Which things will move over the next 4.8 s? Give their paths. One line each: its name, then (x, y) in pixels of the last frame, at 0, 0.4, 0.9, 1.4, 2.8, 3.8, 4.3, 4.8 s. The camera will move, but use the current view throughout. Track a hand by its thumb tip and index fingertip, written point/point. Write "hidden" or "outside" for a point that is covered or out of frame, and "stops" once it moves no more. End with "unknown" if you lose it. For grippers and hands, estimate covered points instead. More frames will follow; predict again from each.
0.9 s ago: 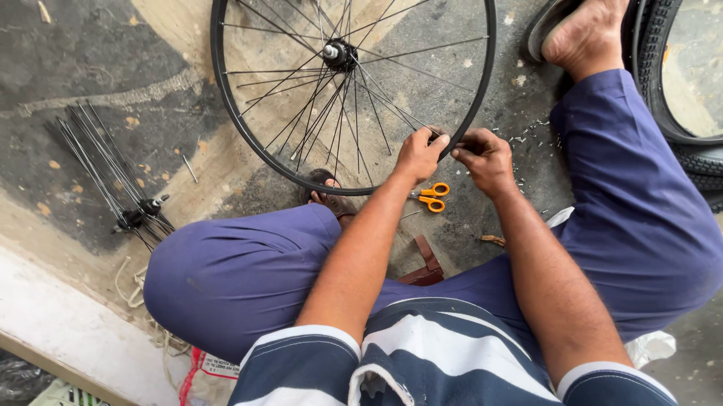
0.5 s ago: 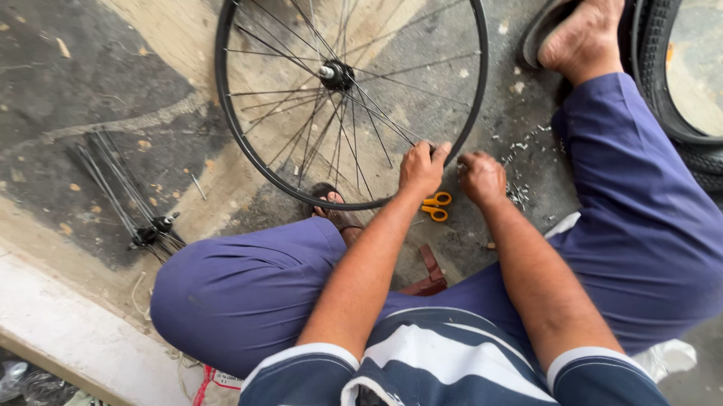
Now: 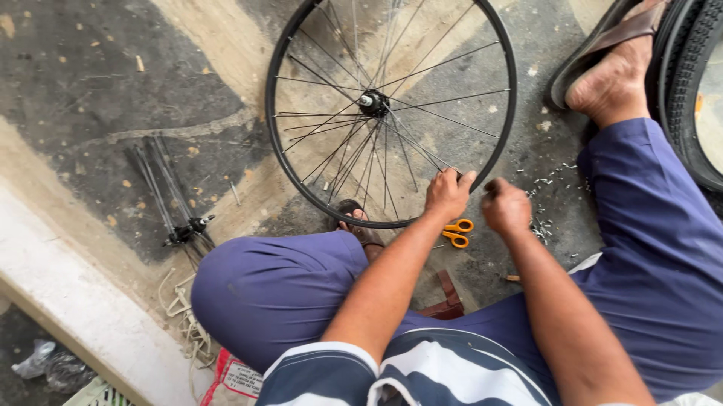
left hand: (473, 170)/(457, 176) (478, 175)/(474, 174) (475, 173)/(467, 172) (437, 177)/(414, 165) (450, 187)/(443, 188) (484, 171)/(480, 172) (479, 167)/(473, 167) (480, 169)/(486, 149)
right hand: (487, 196)/(489, 189) (495, 171)/(498, 172) (492, 171)/(497, 174) (486, 166)/(490, 169) (508, 160)/(513, 163) (493, 187)/(507, 183) (485, 186)/(496, 180) (483, 178)/(485, 172)

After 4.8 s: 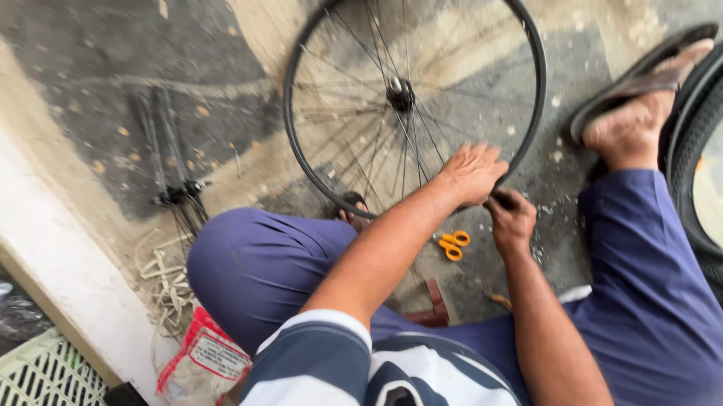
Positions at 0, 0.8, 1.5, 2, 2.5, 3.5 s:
black spoked bicycle wheel: (402, 94) (403, 94) (402, 95) (399, 96) (396, 96) (684, 13)
left hand: (487, 189)/(497, 171) (481, 186)/(496, 169) (481, 193)/(495, 171) (477, 187)/(490, 170) (475, 181)/(484, 170) (233, 178)/(220, 170)
right hand: (487, 198)/(490, 192) (483, 195)/(487, 189) (482, 197)/(487, 191) (475, 199)/(481, 191) (473, 199)/(476, 192) outside

